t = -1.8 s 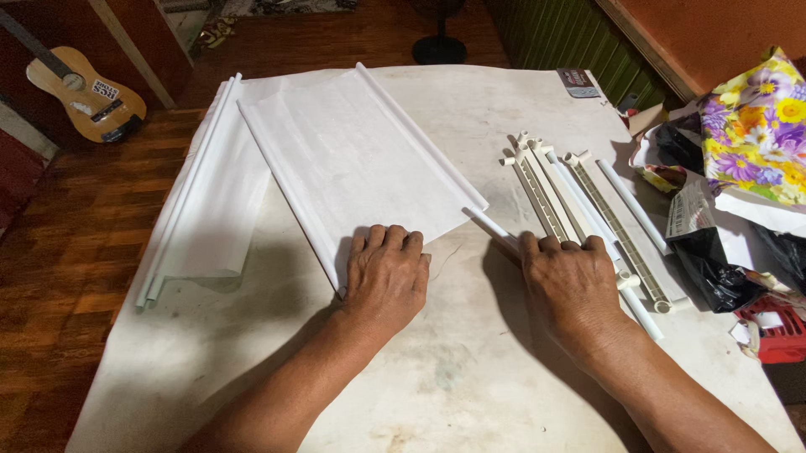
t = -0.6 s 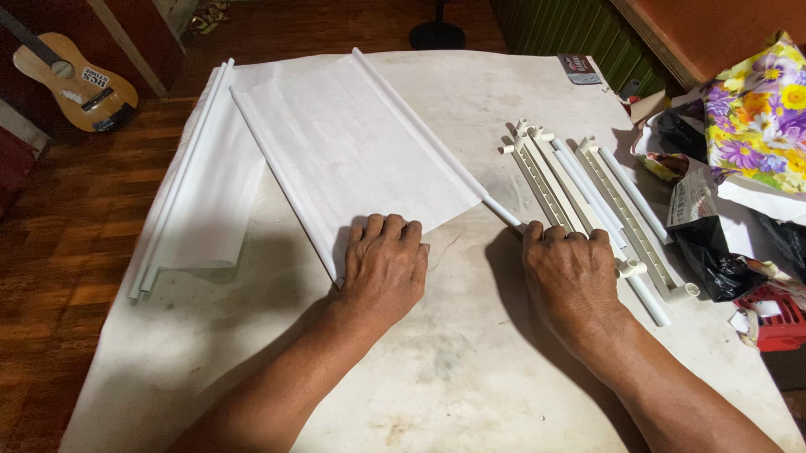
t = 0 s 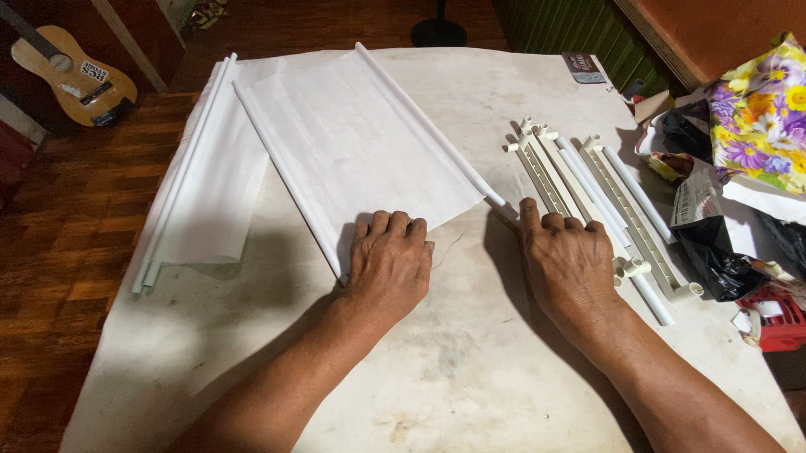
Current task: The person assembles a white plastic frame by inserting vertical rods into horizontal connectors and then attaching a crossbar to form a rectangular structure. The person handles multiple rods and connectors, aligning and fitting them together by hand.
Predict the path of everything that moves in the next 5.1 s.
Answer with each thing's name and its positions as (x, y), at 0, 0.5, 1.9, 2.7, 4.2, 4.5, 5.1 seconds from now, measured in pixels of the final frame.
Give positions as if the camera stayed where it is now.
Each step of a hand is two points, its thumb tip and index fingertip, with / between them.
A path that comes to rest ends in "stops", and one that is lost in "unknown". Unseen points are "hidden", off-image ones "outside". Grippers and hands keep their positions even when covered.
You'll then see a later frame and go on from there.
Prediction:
long white rod: (496, 201) (496, 201) (470, 183) (464, 176) (452, 160) (452, 159) (441, 146)
right hand: (546, 240)/(534, 198) (536, 236)/(541, 208) (503, 228)/(508, 202) (528, 234)/(519, 205) (491, 207)/(499, 197) (529, 252)/(523, 207) (505, 217)/(498, 183)

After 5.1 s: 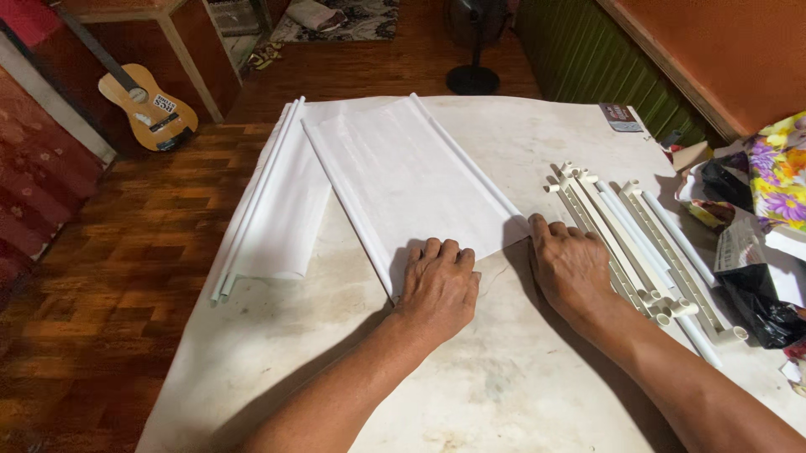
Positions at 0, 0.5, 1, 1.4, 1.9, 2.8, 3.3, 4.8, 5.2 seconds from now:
white fabric shelf panel: (411, 181) (408, 182) (408, 183) (410, 183) (408, 181) (408, 182) (408, 180) (437, 181) (441, 180)
long white rod: (486, 179) (484, 180) (478, 173) (476, 172) (474, 171) (465, 165) (466, 163) (493, 157) (494, 139)
left hand: (473, 280)/(464, 261) (472, 281)/(462, 262) (470, 281)/(463, 263) (473, 280)/(464, 262) (473, 280)/(464, 263) (472, 281)/(463, 265) (472, 280)/(463, 260) (458, 249)/(445, 224) (410, 239)/(396, 217)
right hand: (546, 246)/(540, 215) (574, 279)/(569, 248) (546, 251)/(543, 225) (535, 251)/(548, 223) (552, 258)/(553, 236) (535, 244)/(545, 224) (535, 243)/(545, 223) (531, 228)/(552, 229) (528, 230)/(550, 229)

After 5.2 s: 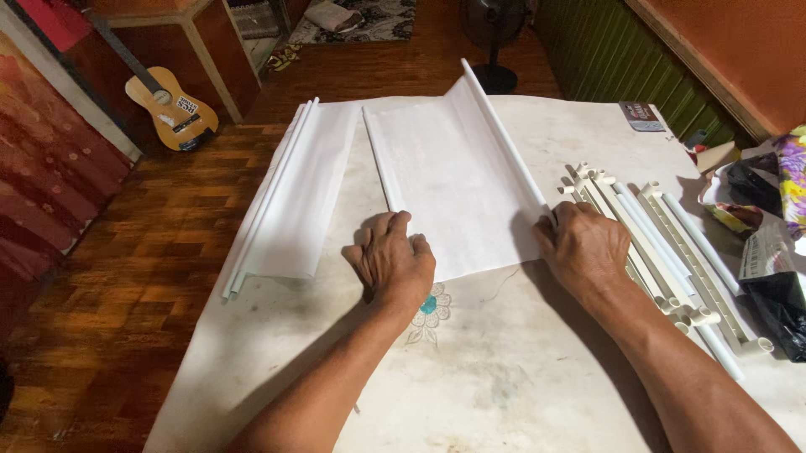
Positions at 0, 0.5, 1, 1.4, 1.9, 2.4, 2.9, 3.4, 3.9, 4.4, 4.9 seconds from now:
white fabric shelf panel: (451, 182) (431, 176) (435, 178) (442, 185) (453, 187) (457, 185) (456, 186) (458, 187) (443, 196) (395, 192) (329, 189)
long white rod: (506, 141) (426, 164) (411, 187) (403, 186) (417, 187) (421, 187) (424, 185) (436, 188) (417, 181) (372, 163) (300, 156)
left hand: (418, 242)/(405, 219) (421, 228)/(415, 216) (427, 233)/(416, 216) (436, 238)/(412, 220) (440, 238)/(413, 219) (434, 240)/(417, 224) (454, 247)/(415, 216) (436, 248)/(409, 219) (414, 249)/(396, 216) (357, 242)/(344, 209) (292, 233)/(284, 202)
right hand: (540, 234)/(563, 233) (468, 253)/(480, 243) (449, 270)/(461, 249) (436, 302)/(454, 267) (439, 304)/(461, 278) (445, 287)/(466, 271) (444, 298)/(459, 280) (432, 309)/(455, 291) (420, 332)/(441, 297) (417, 334)/(431, 298) (419, 327)/(428, 292)

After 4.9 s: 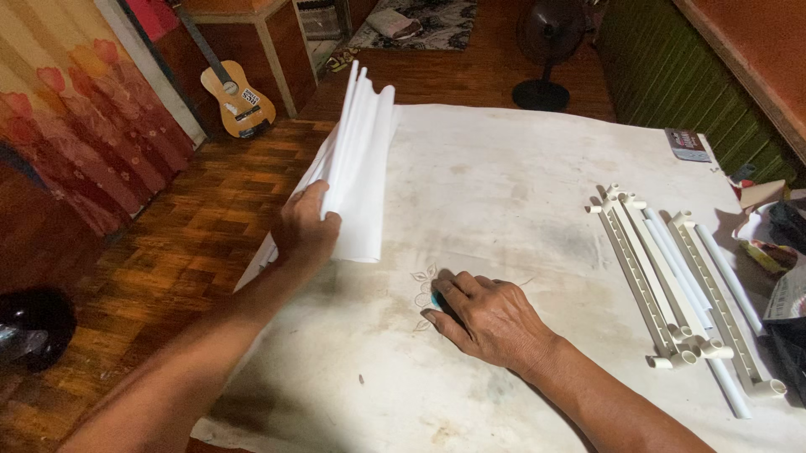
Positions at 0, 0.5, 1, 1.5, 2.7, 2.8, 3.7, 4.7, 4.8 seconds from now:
long white rod: (340, 141) (332, 158) (351, 174) stops
cream plastic connector bar: (635, 277) (635, 277) (635, 277) (635, 277) (635, 277) (635, 277) (635, 277) (516, 276) (498, 279)
cream plastic connector bar: (647, 263) (647, 263) (647, 263) (647, 263) (647, 263) (647, 263) (647, 263) (531, 267) (513, 269)
cream plastic connector bar: (662, 271) (662, 271) (662, 271) (662, 271) (662, 271) (662, 271) (662, 271) (544, 271) (526, 273)
cream plastic connector bar: (715, 302) (715, 302) (715, 302) (715, 302) (715, 302) (715, 302) (708, 249) (592, 295) (577, 298)
short white rod: (729, 278) (729, 278) (729, 278) (729, 278) hidden hidden hidden (566, 229) (548, 235)
short white rod: (678, 271) (678, 271) (678, 271) (678, 271) hidden hidden hidden (562, 289) (543, 289)
short white rod: (728, 385) (728, 385) (728, 385) (728, 385) (728, 385) (728, 385) hidden (596, 385) (586, 389)
left hand: (327, 214)/(323, 185) (302, 216)/(309, 206) (333, 207)/(326, 197) (446, 250)/(446, 243) (548, 301)/(556, 293) (533, 290)/(539, 280) (468, 269)/(470, 255) stops
right hand: (431, 315)/(444, 285) (430, 313)/(438, 285) (431, 310)/(436, 284) (444, 301)/(449, 297) (461, 296)/(462, 293) (472, 289)/(472, 286) (695, 252)/(730, 262) (550, 256)/(570, 257) (531, 261)/(551, 262)

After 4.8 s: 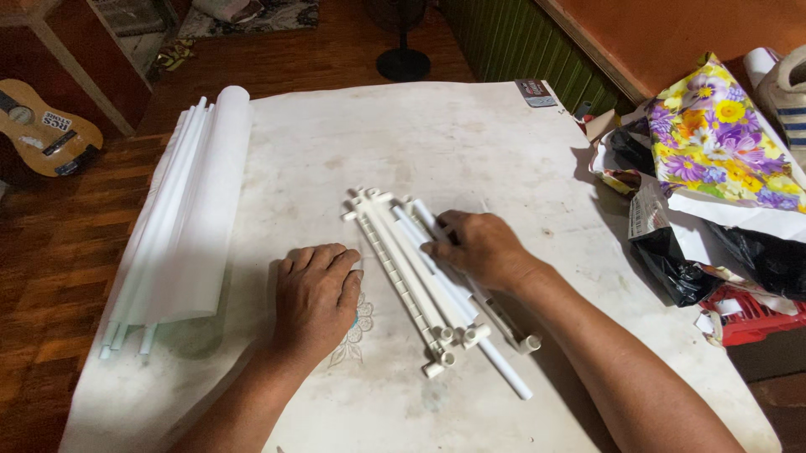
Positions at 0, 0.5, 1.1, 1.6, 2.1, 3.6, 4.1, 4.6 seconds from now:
cream plastic connector bar: (407, 266) (392, 272) (392, 272) (392, 272) (392, 272) (392, 272) (412, 244) (459, 221)
cream plastic connector bar: (422, 266) (407, 274) (407, 274) (407, 274) (407, 274) (407, 274) (422, 236) (467, 212)
cream plastic connector bar: (471, 279) (489, 264) (502, 248) (494, 241) (500, 248) stops
short white rod: (431, 223) (461, 211) (485, 198) (459, 213) (446, 221) stops
short white rod: (426, 244) (450, 240) (450, 240) (450, 240) (450, 240) (450, 240) (450, 240) hidden
short white rod: (441, 277) (427, 277) (427, 277) (427, 277) (419, 271) (429, 233) hidden hidden
right hand: (423, 252)/(443, 246) (455, 231)/(471, 220) (474, 212)/(495, 207) (466, 223)/(485, 216) (416, 273)/(426, 254) (402, 274)/(413, 256) (417, 265)/(440, 252) (460, 238)/(490, 227)

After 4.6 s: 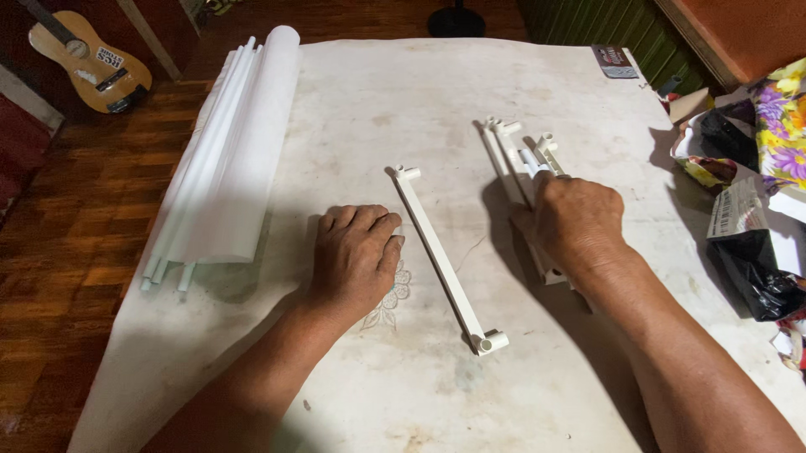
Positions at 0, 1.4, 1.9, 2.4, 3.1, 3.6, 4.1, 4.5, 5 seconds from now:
cream plastic connector bar: (441, 258) (455, 197) (434, 192) (394, 175) (426, 182) (427, 179) (432, 180) stops
cream plastic connector bar: (519, 195) (507, 175) stops
cream plastic connector bar: (526, 186) (579, 191) (579, 191) (579, 191) (579, 191) (579, 191) (579, 191) (580, 172) (578, 169)
left hand: (397, 239)/(397, 221) (376, 217)/(353, 188) (373, 212)/(370, 208) (343, 196)/(335, 194) (377, 227)/(360, 207) (376, 226)/(359, 203) (379, 229)/(365, 202) stops
right hand: (513, 215)/(548, 206) (497, 217)/(478, 189) (479, 207)/(472, 174) (512, 220)/(517, 206) (538, 199)/(542, 197) (494, 217)/(503, 215) (487, 215)/(497, 206) (575, 170)/(595, 190) (570, 176)/(588, 186)

